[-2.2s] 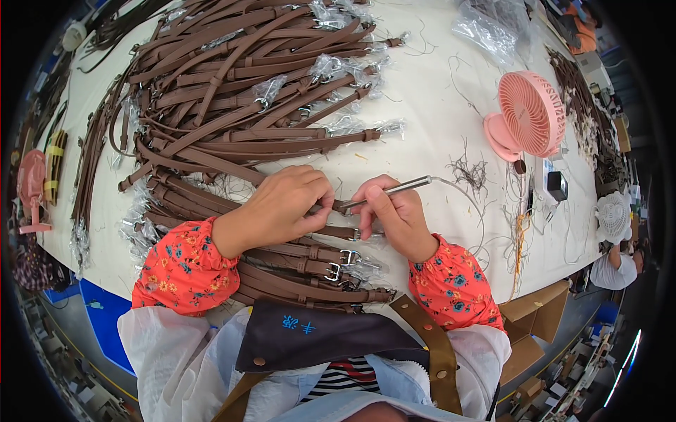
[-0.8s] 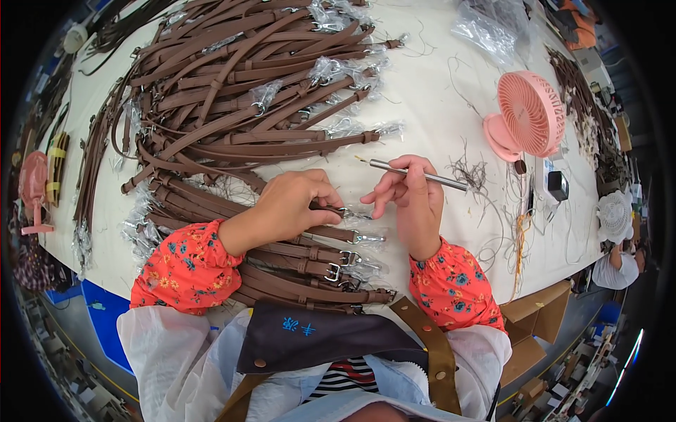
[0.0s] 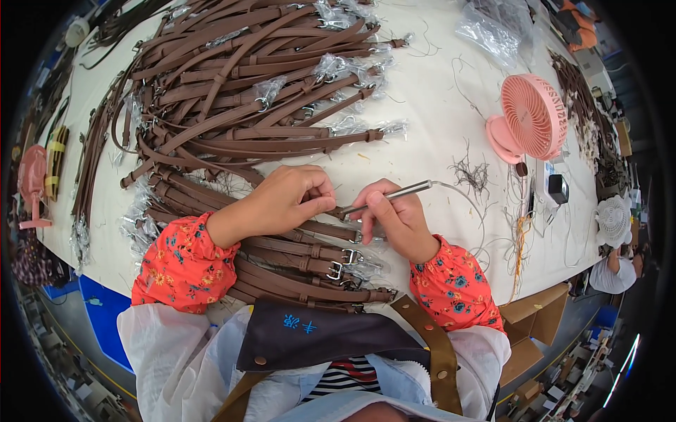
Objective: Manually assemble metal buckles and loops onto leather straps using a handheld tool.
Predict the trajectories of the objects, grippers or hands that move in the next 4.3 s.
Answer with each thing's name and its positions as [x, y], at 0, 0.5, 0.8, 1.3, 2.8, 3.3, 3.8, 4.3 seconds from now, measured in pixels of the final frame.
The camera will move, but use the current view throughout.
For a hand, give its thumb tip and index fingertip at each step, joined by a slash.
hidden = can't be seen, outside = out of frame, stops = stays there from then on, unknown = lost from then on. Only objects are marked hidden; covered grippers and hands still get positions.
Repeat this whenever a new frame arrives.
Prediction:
corded metal pen tool: [389, 196] [387, 198] [389, 198] [390, 195] [380, 183] [369, 188] [363, 194] [368, 191]
brown leather strap with clasp: [362, 136] [362, 136] [362, 136] [362, 136] [344, 179] [329, 174] [330, 190] [332, 194]
left hand: [330, 203]/[325, 201] [330, 206]/[325, 201] [328, 209]/[321, 202] [326, 211]/[319, 204] [319, 189]/[334, 173] [306, 172]/[318, 157] [315, 185]/[315, 178] [328, 199]/[339, 183]
right hand: [371, 193]/[356, 210] [367, 197]/[355, 209] [370, 195]/[356, 207] [373, 191]/[357, 203] [363, 184]/[365, 171] [352, 191]/[351, 177] [350, 194]/[349, 183] [356, 194]/[349, 181]

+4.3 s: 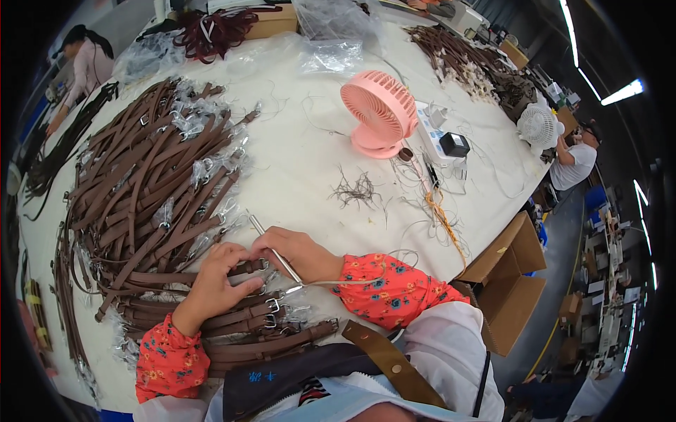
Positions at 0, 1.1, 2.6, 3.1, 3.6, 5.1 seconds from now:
corded metal pen tool: [275, 251] [301, 223] [292, 237] [293, 233] [292, 234] [297, 231]
brown leather strap with clasp: [248, 267] [262, 264] [256, 266] [258, 266] [259, 266] [256, 271]
left hand: [249, 272]/[250, 256] [257, 272]/[260, 266] [249, 268]/[246, 263] [251, 265]/[250, 258] [251, 263]/[248, 259] [250, 280]/[244, 270]
right hand: [268, 258]/[255, 251] [283, 221]/[272, 211] [275, 240]/[275, 261] [276, 235]/[273, 256] [276, 235]/[272, 256] [284, 232]/[270, 238]

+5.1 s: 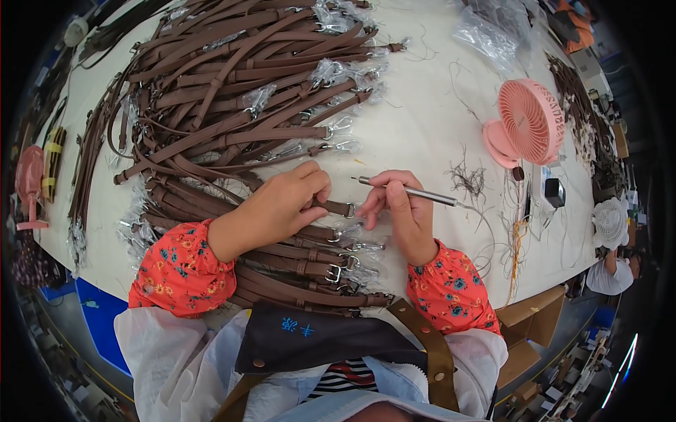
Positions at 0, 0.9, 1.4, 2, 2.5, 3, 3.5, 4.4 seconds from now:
corded metal pen tool: [408, 191] [401, 191] [395, 194] [394, 194] [400, 190] [394, 191] [393, 191] [401, 200]
brown leather strap with clasp: [336, 208] [340, 208] [339, 205] [339, 206] [339, 206] [339, 208] [339, 207] [333, 237]
brown leather strap with clasp: [309, 152] [309, 152] [309, 152] [309, 152] [309, 152] [309, 152] [309, 152] [340, 207]
left hand: [321, 213]/[321, 200] [323, 212]/[325, 204] [325, 210]/[322, 201] [325, 211]/[322, 201] [327, 206]/[327, 195] [330, 200]/[333, 195] [330, 197]/[331, 194] [316, 202]/[325, 190]
right hand: [395, 185]/[372, 182] [386, 185]/[366, 195] [379, 187]/[360, 207] [378, 187]/[358, 209] [383, 184]/[363, 198] [379, 184]/[359, 204] [377, 185]/[358, 204] [381, 194]/[372, 177]

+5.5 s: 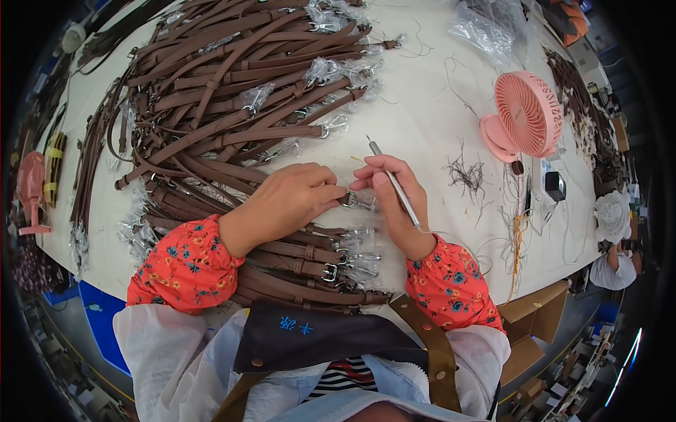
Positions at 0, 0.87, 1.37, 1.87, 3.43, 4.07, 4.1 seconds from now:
corded metal pen tool: [395, 184] [390, 186] [390, 188] [391, 188] [399, 184] [408, 175] [409, 175]
left hand: [328, 208]/[336, 196] [330, 193]/[326, 186] [330, 193]/[327, 187] unknown
right hand: [378, 174]/[368, 160] [376, 178]/[359, 204] [373, 181]/[359, 210] [376, 181]/[358, 207] [386, 176]/[364, 182] [402, 165]/[377, 165] [403, 166]/[378, 166]

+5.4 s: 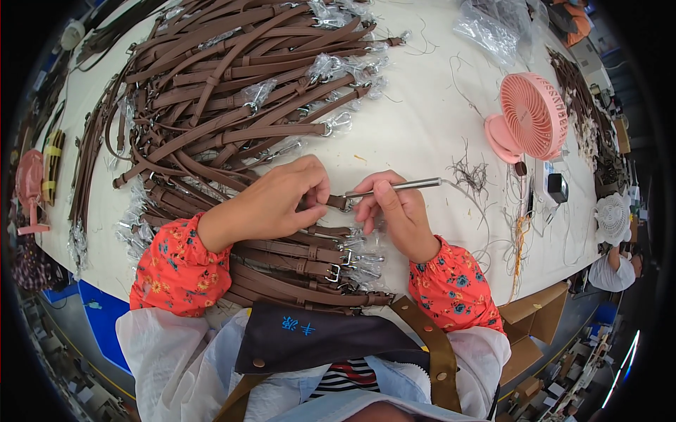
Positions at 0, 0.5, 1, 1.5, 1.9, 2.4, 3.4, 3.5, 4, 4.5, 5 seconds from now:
corded metal pen tool: [394, 188] [390, 190] [388, 191] [390, 191] [381, 206] [396, 203] [397, 187] [398, 187] [409, 188] [410, 181] [389, 191]
brown leather strap with clasp: [335, 202] [336, 203] [336, 203] [333, 202] [318, 251] [335, 232] stops
brown leather strap with clasp: [309, 129] [309, 129] [309, 129] [309, 129] [309, 129] [313, 147] [329, 183] [333, 194] [336, 202] stops
left hand: [321, 211]/[321, 200] [321, 206]/[318, 198] [321, 205]/[318, 195] [319, 200]/[315, 189] [304, 246]/[306, 242] [298, 161]/[304, 146] [318, 186]/[328, 177] [322, 193]/[330, 186] [328, 213]/[338, 205] [327, 201]/[324, 191] [326, 198]/[322, 190]
right hand: [382, 179]/[356, 193] [377, 182]/[355, 201] [372, 185]/[352, 202] [375, 185]/[354, 199] [360, 201]/[355, 198] [374, 197]/[367, 187] [380, 176]/[370, 167] [381, 179]/[373, 165] [393, 175]/[382, 155] [396, 172]/[372, 177] [365, 190]/[351, 198]

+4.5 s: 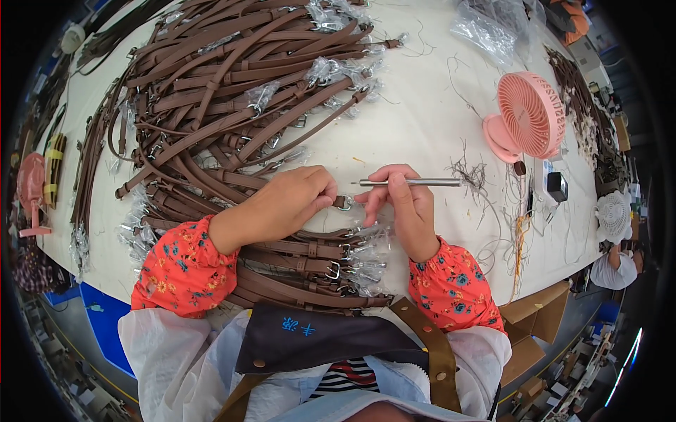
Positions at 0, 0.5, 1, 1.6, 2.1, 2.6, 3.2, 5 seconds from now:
corded metal pen tool: [409, 183] [388, 193] [387, 194] [391, 193] [389, 193] [388, 194] [403, 192] [386, 197]
right hand: [395, 175]/[371, 179] [365, 193]/[351, 200] [363, 193]/[349, 201] [370, 190]/[354, 196] [366, 192]/[351, 198] [364, 192]/[349, 198] [383, 185]/[364, 184] [363, 196]/[349, 202]

